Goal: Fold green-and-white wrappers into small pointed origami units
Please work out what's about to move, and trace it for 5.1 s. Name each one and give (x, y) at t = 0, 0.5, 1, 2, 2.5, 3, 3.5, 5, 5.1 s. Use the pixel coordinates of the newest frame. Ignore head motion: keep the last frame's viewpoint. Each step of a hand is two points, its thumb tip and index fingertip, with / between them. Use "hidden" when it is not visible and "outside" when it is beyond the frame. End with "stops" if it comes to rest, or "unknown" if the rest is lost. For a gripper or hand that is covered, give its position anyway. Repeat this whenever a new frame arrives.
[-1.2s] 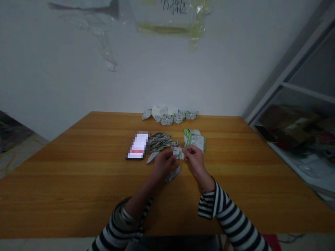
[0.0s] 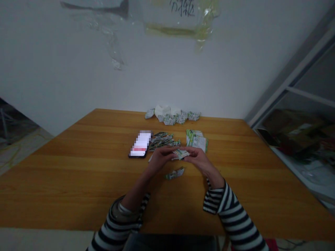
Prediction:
green-and-white folded wrapper: (181, 153) (179, 152) (179, 152) (178, 151) (176, 153) (174, 148) (174, 156) (182, 151) (182, 151)
left hand: (178, 156)/(180, 148) (176, 152)/(177, 153) (177, 155)/(179, 150) (175, 150)/(174, 143) (175, 150)/(175, 150) (174, 148)/(178, 149) (174, 148)/(175, 147) (178, 153)/(177, 152) (179, 153)/(176, 149)
right hand: (183, 159)/(180, 149) (184, 153)/(183, 153) (183, 154)/(182, 151) (181, 150)/(181, 145) (180, 151)/(178, 152) (176, 156)/(171, 148) (177, 158)/(174, 152) (188, 147)/(188, 149) (187, 148)/(187, 150)

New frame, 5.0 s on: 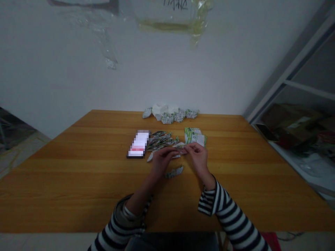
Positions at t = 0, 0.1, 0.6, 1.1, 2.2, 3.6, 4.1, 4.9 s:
left hand: (176, 152)/(176, 150) (177, 152)/(174, 148) (174, 149)/(174, 148) (175, 149)/(173, 144) (181, 154)/(183, 154) (175, 152)/(179, 149) (175, 151)/(178, 147) (179, 155)/(177, 152)
right hand: (186, 145)/(187, 147) (185, 146)/(186, 148) (182, 148)/(183, 152) (181, 149)/(186, 149) (178, 151)/(176, 146) (177, 151)/(177, 151) (178, 149)/(178, 151) (183, 149)/(179, 144)

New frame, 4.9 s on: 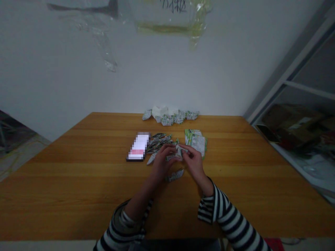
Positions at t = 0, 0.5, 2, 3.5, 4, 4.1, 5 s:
left hand: (179, 158)/(177, 154) (177, 159)/(177, 159) (176, 156)/(177, 160) (169, 152)/(174, 148) (170, 152)/(174, 149) (170, 151)/(175, 149) (177, 155)/(172, 147)
right hand: (183, 152)/(179, 146) (184, 154)/(179, 150) (178, 154)/(178, 154) (184, 151)/(179, 152) (178, 161)/(174, 157) (179, 159)/(175, 157) (179, 154)/(183, 146)

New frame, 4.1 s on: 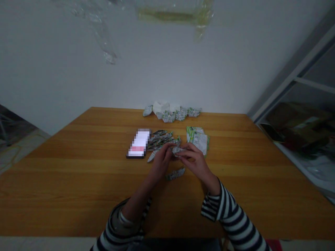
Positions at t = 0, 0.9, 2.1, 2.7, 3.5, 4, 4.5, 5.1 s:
green-and-white folded wrapper: (177, 151) (181, 151) (181, 151) (178, 152) (154, 140) (153, 139) (158, 144) (170, 150)
pointed green-and-white origami unit: (176, 174) (176, 174) (176, 174) (176, 174) (176, 174) (170, 181) (180, 151) (177, 144)
left hand: (171, 149)/(176, 147) (179, 153)/(174, 145) (176, 152)/(178, 151) (176, 154)/(175, 156) (158, 140)/(160, 139) (157, 139)/(159, 138) (162, 142)/(163, 143) (166, 144)/(170, 144)
right hand: (180, 157)/(176, 155) (181, 152)/(185, 144) (186, 149)/(182, 148) (180, 152)/(178, 152) (174, 172)/(172, 170) (174, 180)/(173, 177) (181, 156)/(181, 158) (181, 146)/(181, 148)

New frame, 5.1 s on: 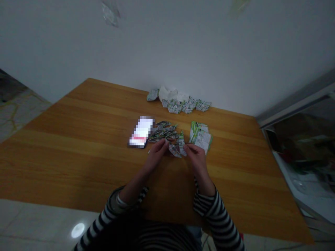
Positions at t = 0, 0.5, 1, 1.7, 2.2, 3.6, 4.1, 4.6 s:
pointed green-and-white origami unit: (182, 146) (177, 148) (178, 148) (178, 149) (176, 149) (173, 151) (176, 148) hidden
left hand: (170, 143)/(174, 141) (173, 146)/(175, 147) (172, 145)/(175, 146) (172, 146)/(174, 145) (171, 146)/(173, 146) (170, 145)/(173, 147) (174, 145)/(180, 144) unknown
right hand: (185, 147)/(183, 147) (180, 148)/(179, 148) (181, 148)/(179, 148) (180, 149)/(178, 148) (178, 150)/(177, 149) (173, 156)/(173, 153) (175, 155)/(173, 154) (176, 152)/(175, 146)

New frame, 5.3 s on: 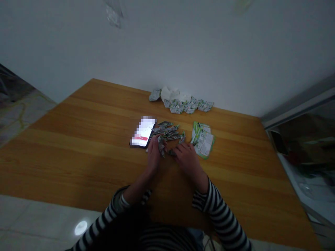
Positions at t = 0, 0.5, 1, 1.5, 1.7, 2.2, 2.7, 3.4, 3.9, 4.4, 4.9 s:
green-and-white folded wrapper: (161, 146) (164, 146) (167, 146) (168, 146) (168, 146) (169, 147) (170, 146) (172, 148) (172, 147) (176, 148) (162, 142)
pointed green-and-white origami unit: (173, 152) (178, 149) (177, 153) (176, 151) (176, 153) (181, 151) (177, 150) (178, 151) (178, 151) (178, 150) hidden
left hand: (156, 137)/(163, 136) (163, 138)/(165, 136) (167, 141)/(169, 136) unknown
right hand: (176, 155)/(172, 152) (180, 148)/(181, 142) (178, 150)/(176, 149) (178, 152)/(177, 151) (177, 155)/(177, 156) (180, 150)/(179, 147) (178, 150)/(178, 148) (179, 151)/(179, 149) (178, 151)/(179, 151) (175, 154)/(175, 153) (201, 145)/(200, 143)

